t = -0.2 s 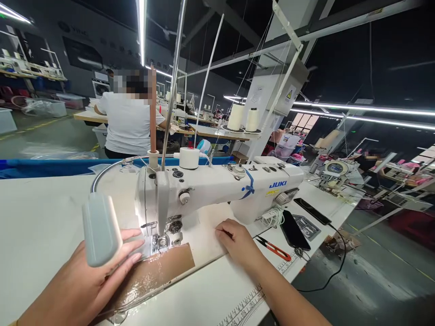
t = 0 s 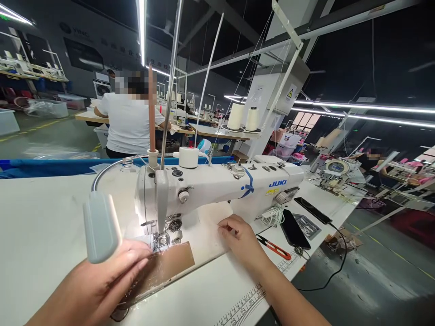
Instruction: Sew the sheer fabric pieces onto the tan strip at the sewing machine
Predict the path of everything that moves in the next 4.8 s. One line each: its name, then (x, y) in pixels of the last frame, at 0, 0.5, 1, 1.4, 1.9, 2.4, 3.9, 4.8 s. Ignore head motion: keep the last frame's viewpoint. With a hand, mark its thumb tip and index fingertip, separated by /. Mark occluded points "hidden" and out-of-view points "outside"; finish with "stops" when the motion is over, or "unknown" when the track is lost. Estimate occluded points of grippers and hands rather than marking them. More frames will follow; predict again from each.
sheer white fabric piece: (213, 234) (170, 274) (162, 283) outside (143, 293) (143, 291) (140, 272) (149, 270)
left hand: (140, 267)/(153, 259) (158, 281)/(157, 270) (146, 306)/outside outside (146, 279)/(137, 294) unknown
right hand: (222, 226)/(219, 233) (190, 278)/(178, 281) (179, 317)/(170, 296) outside (143, 296)/(153, 298) (147, 282)/(160, 282) (179, 281)/(160, 292) (176, 275)/(160, 288)

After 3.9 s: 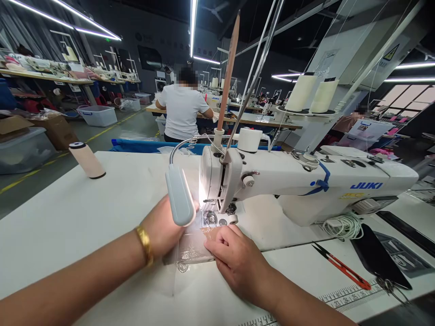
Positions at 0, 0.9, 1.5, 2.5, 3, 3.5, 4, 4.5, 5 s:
sheer white fabric piece: (196, 235) (202, 235) (202, 232) stops
left hand: (195, 217)/(189, 228) (201, 234)/(202, 226) (200, 233)/(202, 223) (200, 230)/(200, 230) (197, 234)/(201, 248) (197, 233)/(202, 243) (203, 232)/(201, 242) (203, 232)/(201, 242) (201, 228)/(200, 236)
right hand: (227, 254)/(211, 257) (224, 248)/(211, 254) (222, 247)/(205, 243) (221, 246)/(203, 243) (216, 243)/(203, 238) (221, 239)/(208, 239) (214, 251)/(200, 247) stops

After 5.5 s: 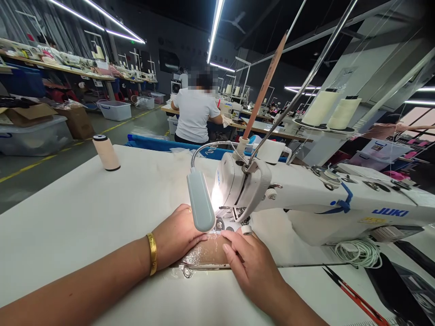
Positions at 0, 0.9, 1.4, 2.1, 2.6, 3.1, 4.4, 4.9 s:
sheer white fabric piece: (213, 234) (203, 217) hidden hidden hidden hidden hidden hidden
sheer white fabric piece: hidden hidden (272, 228) (225, 252) (235, 285) (210, 300) (187, 279) (183, 281)
heap of sheer white fabric: (173, 181) (173, 181) (173, 181) (173, 181) (173, 181) (173, 181) (177, 163) (164, 159)
left hand: (206, 230)/(208, 235) (194, 217)/(201, 207) unknown
right hand: (231, 243)/(220, 237) (238, 252)/(233, 253) (280, 229)/(278, 237) (255, 256)/(246, 253) (252, 281)/(241, 286) (246, 318)/(222, 316) (196, 286)/(205, 280) (188, 293)/(204, 280)

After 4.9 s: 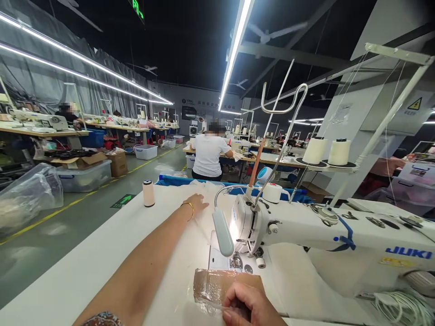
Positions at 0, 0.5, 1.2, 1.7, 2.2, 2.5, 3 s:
sheer white fabric piece: (211, 312) (226, 303) (230, 291) (233, 288) stops
heap of sheer white fabric: (192, 196) (199, 205) stops
left hand: (209, 202)/(207, 196) (229, 303)/(222, 298) (231, 277)/(220, 291) (233, 278)/(224, 293) (232, 277)/(221, 296) (233, 277)/(223, 296) (231, 276)/(218, 297)
right hand: (217, 323)/(229, 317) (228, 298)/(235, 307) (235, 288)/(241, 293) (237, 282)/(238, 286) (239, 278)/(243, 284) (242, 274)/(246, 284) (241, 274)/(245, 284)

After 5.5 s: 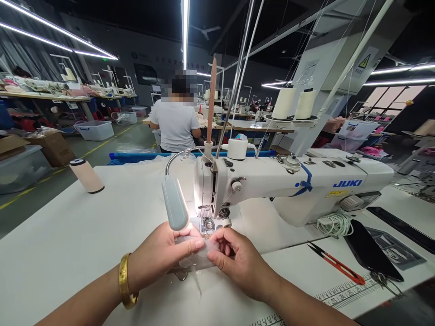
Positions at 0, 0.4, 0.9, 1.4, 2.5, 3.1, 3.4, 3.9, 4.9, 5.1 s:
sheer white fabric piece: (203, 254) (201, 252) (202, 250) (186, 297) (201, 244) (199, 242) (198, 242) (198, 244) (200, 240) (198, 240)
left hand: (206, 239)/(196, 253) (206, 239)/(202, 246) (205, 234)/(196, 246) (181, 263)/(171, 277) (197, 236)/(190, 248) (200, 243)/(201, 232) (199, 245)/(200, 235) (196, 245)/(196, 240) (199, 242)/(198, 250) (197, 241)/(199, 253)
right hand: (207, 253)/(212, 251) (211, 246)/(219, 261) (210, 252)/(213, 252) (199, 312)/(206, 310) (219, 252)/(210, 262) (216, 252)/(204, 251) (216, 251)/(203, 250) (214, 252)/(203, 253) (216, 245)/(204, 246) (214, 248)/(203, 248)

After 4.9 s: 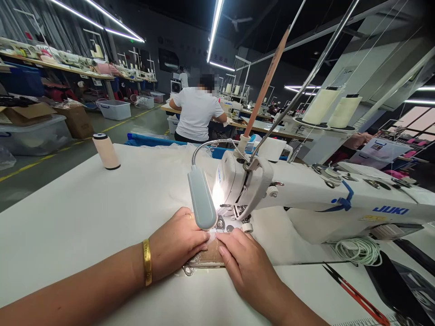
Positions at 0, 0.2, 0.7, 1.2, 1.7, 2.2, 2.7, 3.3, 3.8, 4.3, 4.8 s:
sheer white fabric piece: (212, 236) (211, 237) (212, 233) (216, 232) (206, 223) (213, 218) (208, 217) hidden hidden hidden hidden
sheer white fabric piece: hidden hidden hidden hidden hidden (263, 236) (252, 263) (237, 267) (229, 261) (224, 262) (231, 312)
left hand: (209, 238)/(207, 246) (208, 237)/(208, 249) (208, 232)/(208, 241) (207, 227)/(208, 230) (198, 217)/(199, 216) (199, 226)/(211, 219) (223, 261)/(231, 267) (214, 296)/(220, 296) (200, 279)/(219, 274) (211, 268)/(205, 283) (221, 304)/(203, 319)
right hand: (227, 245)/(214, 243) (224, 248)/(212, 245) (227, 244)/(214, 241) (233, 236)/(223, 224) (231, 284)/(224, 283) (275, 248)/(271, 250) (268, 273)/(266, 281) (257, 295)/(251, 280) (238, 306)/(230, 285) (239, 304)/(233, 281) (245, 315)/(237, 280)

